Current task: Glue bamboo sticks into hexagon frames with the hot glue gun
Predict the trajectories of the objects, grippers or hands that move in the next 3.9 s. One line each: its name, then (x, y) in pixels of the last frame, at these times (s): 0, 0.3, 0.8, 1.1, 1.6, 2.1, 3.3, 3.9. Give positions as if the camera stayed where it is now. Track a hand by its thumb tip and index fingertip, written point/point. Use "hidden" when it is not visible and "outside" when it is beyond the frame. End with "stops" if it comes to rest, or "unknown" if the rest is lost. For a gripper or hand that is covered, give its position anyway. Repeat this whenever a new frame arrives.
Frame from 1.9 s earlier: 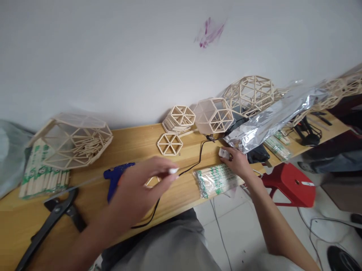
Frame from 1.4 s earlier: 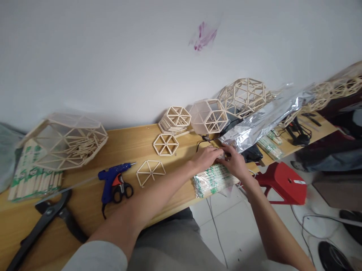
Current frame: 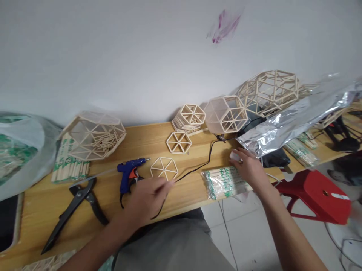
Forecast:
blue hot glue gun: (128, 169) (128, 169) (119, 168) (107, 172) (112, 167) (110, 167) (112, 170) (115, 169)
bamboo stick hexagon frame: (164, 169) (164, 169) (156, 174) (157, 175) (161, 171) (150, 170) (154, 165) (144, 158)
left hand: (171, 181)/(165, 195) (112, 187)/(111, 193) (118, 185)/(115, 188) (107, 185)/(103, 189) (114, 179)/(108, 185) (146, 170)/(148, 172) (121, 181)/(123, 178) (121, 171)/(127, 179)
right hand: (231, 158)/(230, 151) (194, 161)/(191, 159) (144, 186)/(146, 183) (172, 168)/(169, 164) (177, 164)/(175, 164) (173, 162)/(171, 166) (163, 164)/(169, 158) (152, 162)/(159, 156)

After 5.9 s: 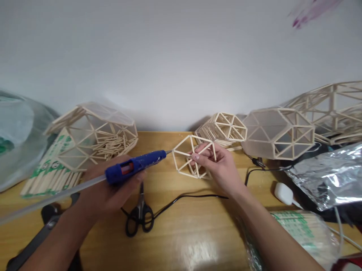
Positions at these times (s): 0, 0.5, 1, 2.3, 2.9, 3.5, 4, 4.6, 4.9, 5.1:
blue hot glue gun: (135, 166) (139, 168) (144, 171) (146, 174) (149, 174) (149, 175) (119, 154) (136, 158) stops
bamboo stick hexagon frame: (193, 156) (195, 154) (198, 153) (200, 152) (200, 155) (200, 155) (196, 155) (183, 171) stops
right hand: (191, 157)/(196, 153) (195, 153)/(198, 150) (192, 157)/(200, 149) (197, 154)/(203, 144) (190, 160)/(196, 152) (190, 159)/(195, 152) (191, 157)/(200, 153) (174, 177)/(184, 169) (170, 177)/(184, 176) (171, 176)/(184, 176)

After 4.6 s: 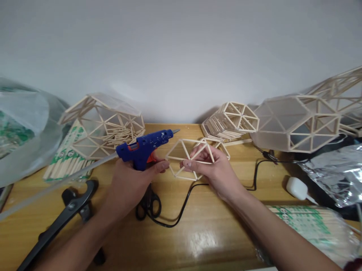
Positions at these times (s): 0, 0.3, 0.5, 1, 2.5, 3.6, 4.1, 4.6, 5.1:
left hand: (167, 159)/(157, 161) (165, 159)/(158, 164) (162, 158)/(157, 160) (163, 156)/(156, 158) (167, 161)/(159, 160) (166, 159)/(160, 162) (164, 160)/(158, 164) stops
right hand: (181, 165)/(191, 159) (177, 165)/(190, 165) (177, 164)/(190, 165) (181, 162)/(191, 158) (185, 163)/(193, 158) (179, 163)/(192, 162) (174, 167)/(187, 166) (174, 167)/(188, 165) (176, 166)/(188, 162)

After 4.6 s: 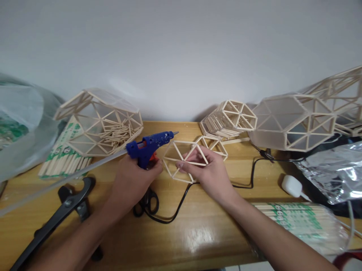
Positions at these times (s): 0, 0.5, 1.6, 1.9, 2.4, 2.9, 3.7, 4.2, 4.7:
blue hot glue gun: (148, 147) (147, 147) (142, 149) (141, 149) (141, 147) (137, 146) (137, 143) (138, 145) (142, 149)
bamboo stick hexagon frame: (184, 161) (185, 159) (199, 147) (200, 147) (200, 146) (203, 143) (203, 145) stops
left hand: (161, 159)/(153, 166) (160, 159)/(155, 164) (155, 154)/(152, 167) (154, 153)/(149, 170) (154, 151)/(150, 166) (151, 147)/(152, 162) (147, 143)/(147, 157) (149, 147)/(148, 161) (153, 153)/(149, 162)
right hand: (172, 165)/(186, 163) (174, 164)/(186, 160) (197, 147)/(201, 142) (196, 148)/(201, 144) (198, 146)/(201, 143) (200, 142)/(203, 138) (195, 147)/(197, 143) (192, 150)/(196, 145) (192, 149)/(196, 146)

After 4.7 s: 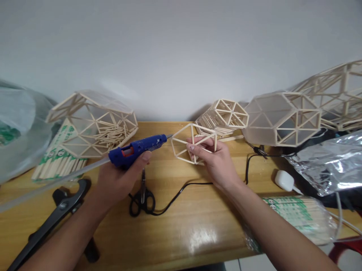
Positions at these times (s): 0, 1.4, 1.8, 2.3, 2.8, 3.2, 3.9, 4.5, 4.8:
blue hot glue gun: (136, 149) (139, 151) (140, 152) (144, 156) (148, 160) (152, 165) (150, 169) (156, 176) (152, 167)
bamboo stick hexagon frame: (193, 144) (194, 143) (195, 143) (192, 145) (185, 153) (179, 158) (181, 156) stops
right hand: (185, 147)/(190, 145) (185, 145)/(192, 148) (186, 144)/(192, 149) (184, 147)/(190, 148) (175, 155)/(180, 157) (168, 165)/(178, 162) (172, 160)/(178, 159) (172, 161)/(181, 151) (171, 160)/(181, 155)

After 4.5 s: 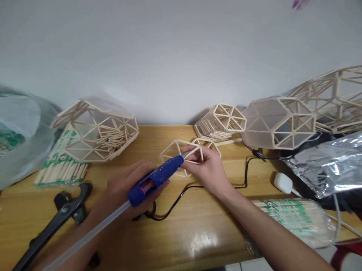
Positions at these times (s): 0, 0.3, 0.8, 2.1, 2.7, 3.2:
blue hot glue gun: (157, 179) (153, 170) (152, 169) (152, 167) (151, 166) hidden
left hand: (162, 179)/(162, 174) (161, 174)/(160, 172) (160, 172)/(159, 168) (160, 169)/(156, 167) (158, 168)/(155, 167) unknown

